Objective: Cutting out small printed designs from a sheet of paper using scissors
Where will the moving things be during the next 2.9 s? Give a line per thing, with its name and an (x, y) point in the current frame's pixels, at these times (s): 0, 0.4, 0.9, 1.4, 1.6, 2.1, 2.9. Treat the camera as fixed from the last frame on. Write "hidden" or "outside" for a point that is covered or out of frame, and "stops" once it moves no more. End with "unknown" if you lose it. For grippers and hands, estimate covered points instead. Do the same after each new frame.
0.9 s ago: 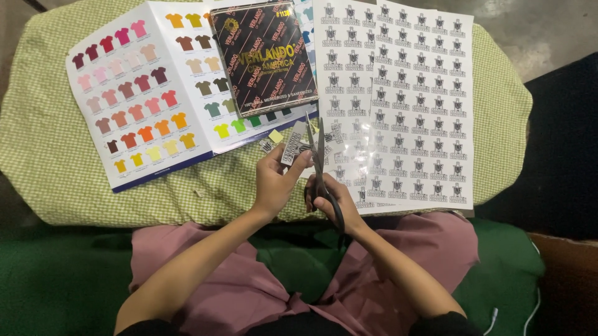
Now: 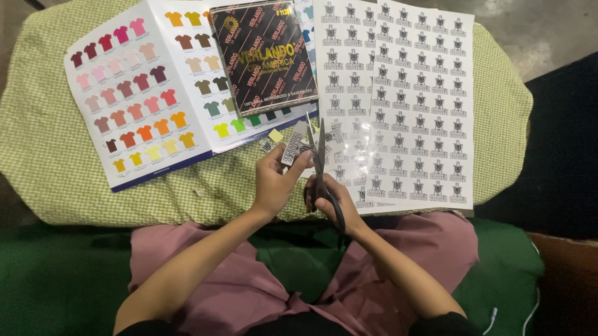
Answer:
small printed paper piece: (297, 146) (297, 146) (298, 147) (306, 138) (306, 138) stops

